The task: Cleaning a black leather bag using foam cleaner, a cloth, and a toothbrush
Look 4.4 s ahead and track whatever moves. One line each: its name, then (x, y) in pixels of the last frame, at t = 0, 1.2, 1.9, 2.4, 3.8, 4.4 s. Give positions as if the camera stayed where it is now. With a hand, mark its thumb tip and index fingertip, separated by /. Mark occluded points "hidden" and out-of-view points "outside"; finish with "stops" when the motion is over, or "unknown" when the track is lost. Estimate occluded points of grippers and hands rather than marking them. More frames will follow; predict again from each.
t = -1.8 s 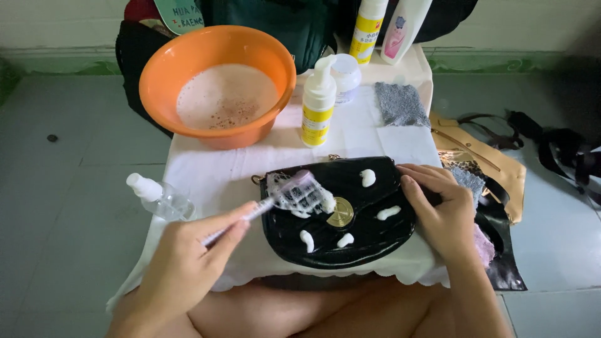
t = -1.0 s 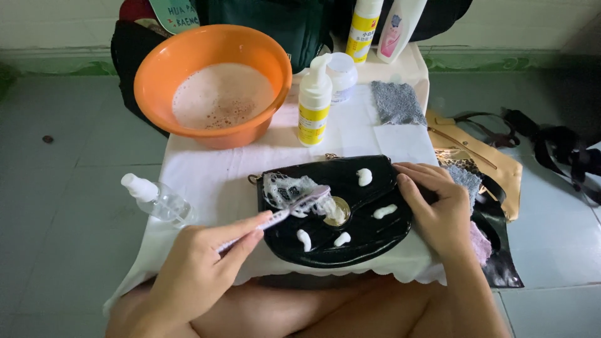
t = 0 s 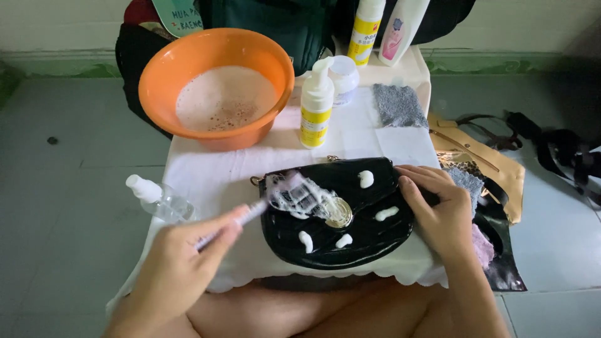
white and purple toothbrush: (248, 214) (262, 214) (271, 203) (298, 215) (243, 247) (285, 261)
left hand: (235, 239)/(247, 217) (251, 241)/(263, 218) (263, 226)/(278, 207) (277, 226)/(291, 206) (219, 280)/(227, 256) (267, 309)/(275, 287)

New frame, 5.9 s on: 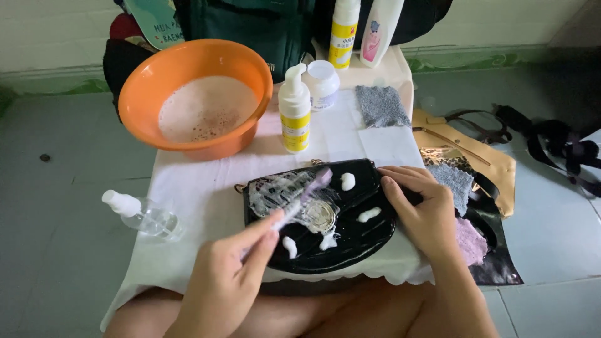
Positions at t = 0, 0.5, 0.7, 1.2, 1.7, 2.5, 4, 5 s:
white and purple toothbrush: (285, 215) (296, 210) (291, 212) (289, 233) (273, 200) (300, 184) (299, 196) (275, 206)
left hand: (275, 243)/(284, 221) (286, 240)/(297, 219) (280, 243)/(292, 222) (265, 248)/(277, 222) (275, 227)/(284, 204) (297, 198)/(308, 185) (290, 224)/(306, 204) (264, 242)/(278, 217)

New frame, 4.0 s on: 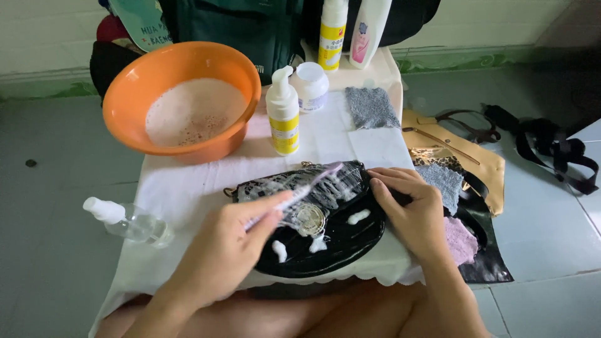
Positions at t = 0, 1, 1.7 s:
white and purple toothbrush: (289, 200) (265, 210) (317, 259)
left hand: (280, 228)/(297, 208) (254, 246)/(269, 221) (300, 301)/(311, 268)

